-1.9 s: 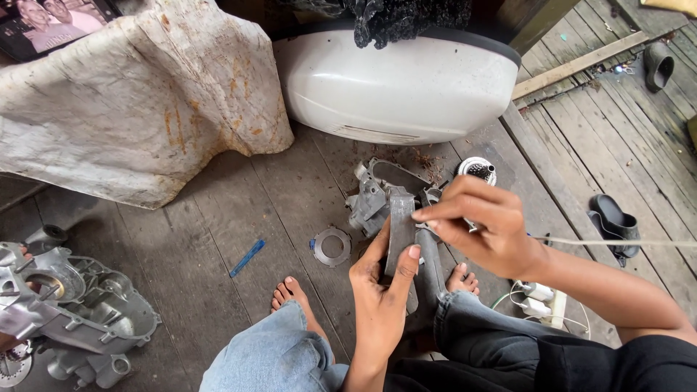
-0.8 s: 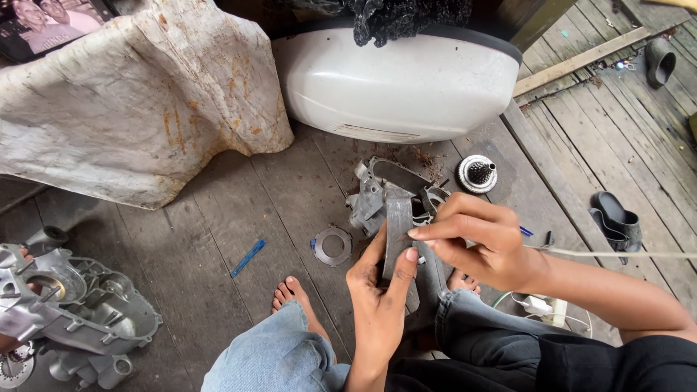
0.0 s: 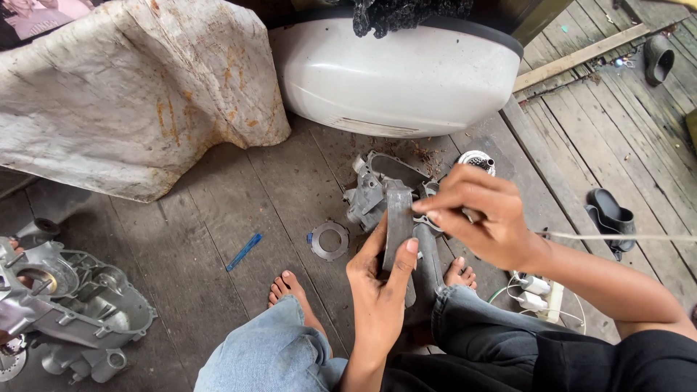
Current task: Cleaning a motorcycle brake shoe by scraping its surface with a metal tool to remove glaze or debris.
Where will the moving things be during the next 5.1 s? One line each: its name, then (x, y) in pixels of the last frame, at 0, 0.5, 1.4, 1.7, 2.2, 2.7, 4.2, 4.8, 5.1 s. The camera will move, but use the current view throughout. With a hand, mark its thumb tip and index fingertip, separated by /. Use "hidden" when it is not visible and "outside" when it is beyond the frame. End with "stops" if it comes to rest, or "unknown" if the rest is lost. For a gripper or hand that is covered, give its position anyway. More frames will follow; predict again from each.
thin metal scraper blade: (427, 212) (425, 211) (426, 234) (425, 219) (427, 215) (424, 219) (424, 216) (426, 230) (426, 232)
right hand: (432, 216)/(423, 208) (430, 220)/(422, 213) (431, 230)/(421, 225) (429, 220)/(420, 213) (432, 221)/(423, 212) (428, 225)/(417, 221) (428, 222)/(419, 215) (431, 229)/(421, 222) (430, 230)/(421, 224)

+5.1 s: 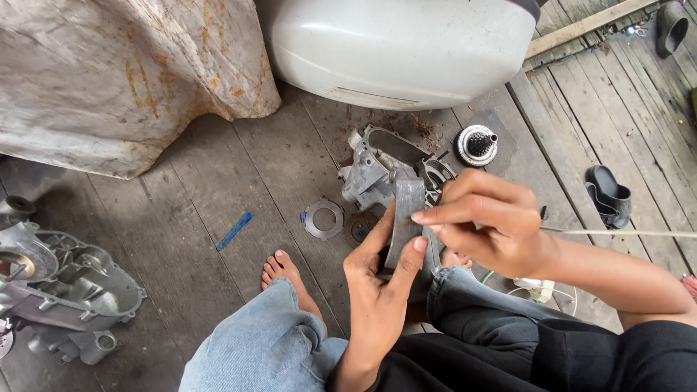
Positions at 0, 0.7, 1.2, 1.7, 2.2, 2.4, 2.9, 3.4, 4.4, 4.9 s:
grey curved brake shoe: (407, 220) (418, 225) (425, 241) (424, 241) (418, 228) (419, 228) (411, 220) (410, 221) (403, 217) (401, 215)
thin metal scraper blade: (428, 223) (427, 188) (460, 218) (457, 214) (464, 205) (453, 207) (434, 223) (429, 226) (424, 220) (418, 226)
left hand: (420, 246)/(399, 202) (436, 259)/(418, 206) (441, 280)/(434, 225) (444, 281)/(431, 225) (410, 261)/(413, 214) (417, 258)/(411, 214) (415, 255)/(404, 212) (413, 251)/(402, 211) (409, 244)/(396, 208) (405, 244)/(394, 208)
right hand: (431, 220)/(423, 215) (446, 195)/(441, 184) (483, 220)/(480, 205) (479, 218)/(478, 203) (444, 221)/(446, 200) (444, 219)/(445, 205) (443, 231)/(440, 220) (437, 232)/(436, 222) (433, 224)/(431, 218) (427, 228)/(427, 226)

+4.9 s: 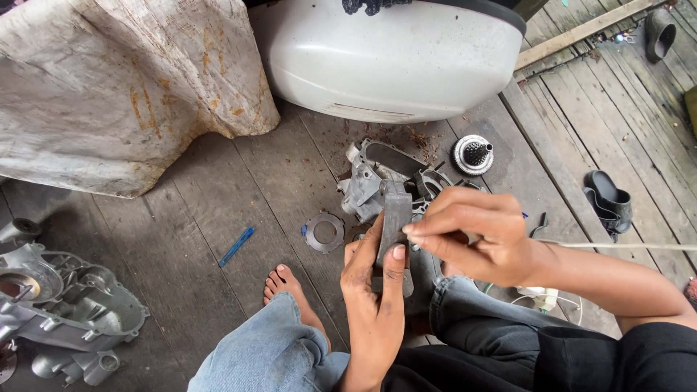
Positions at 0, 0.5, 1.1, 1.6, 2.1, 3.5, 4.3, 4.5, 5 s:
thin metal scraper blade: (412, 233) (414, 227) (415, 214) (418, 210) (420, 213) (410, 215) (414, 215) stops
right hand: (420, 235)/(420, 233) (423, 233)/(422, 226) (424, 229)/(424, 224) (428, 224)/(431, 222) (428, 225)/(430, 222) (417, 227)/(417, 219) (425, 226)/(426, 225) (422, 226)/(421, 219) (426, 222)/(427, 214)

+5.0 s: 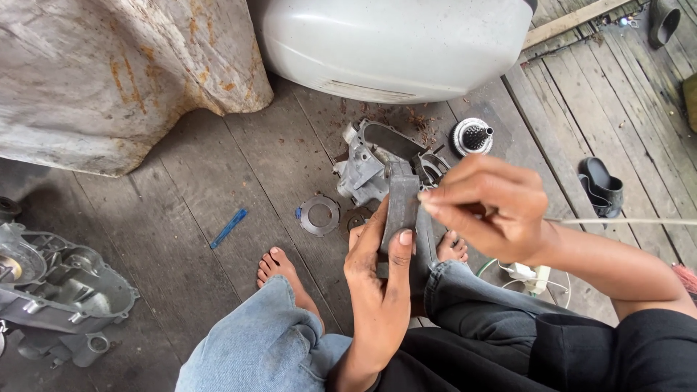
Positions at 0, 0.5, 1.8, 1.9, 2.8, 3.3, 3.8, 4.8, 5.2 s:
grey curved brake shoe: (402, 208) (402, 209) (412, 215) (413, 217) (404, 213) (401, 212) (398, 211) stops
thin metal scraper blade: (421, 200) (426, 202) (431, 181) (435, 187) (423, 211) (419, 210) (414, 215) stops
right hand: (431, 208)/(433, 199) (436, 206)/(437, 198) (446, 188)/(450, 180) (449, 192)/(453, 183) (435, 218)/(436, 209) (433, 218)/(434, 207) (428, 220)/(428, 211) stops

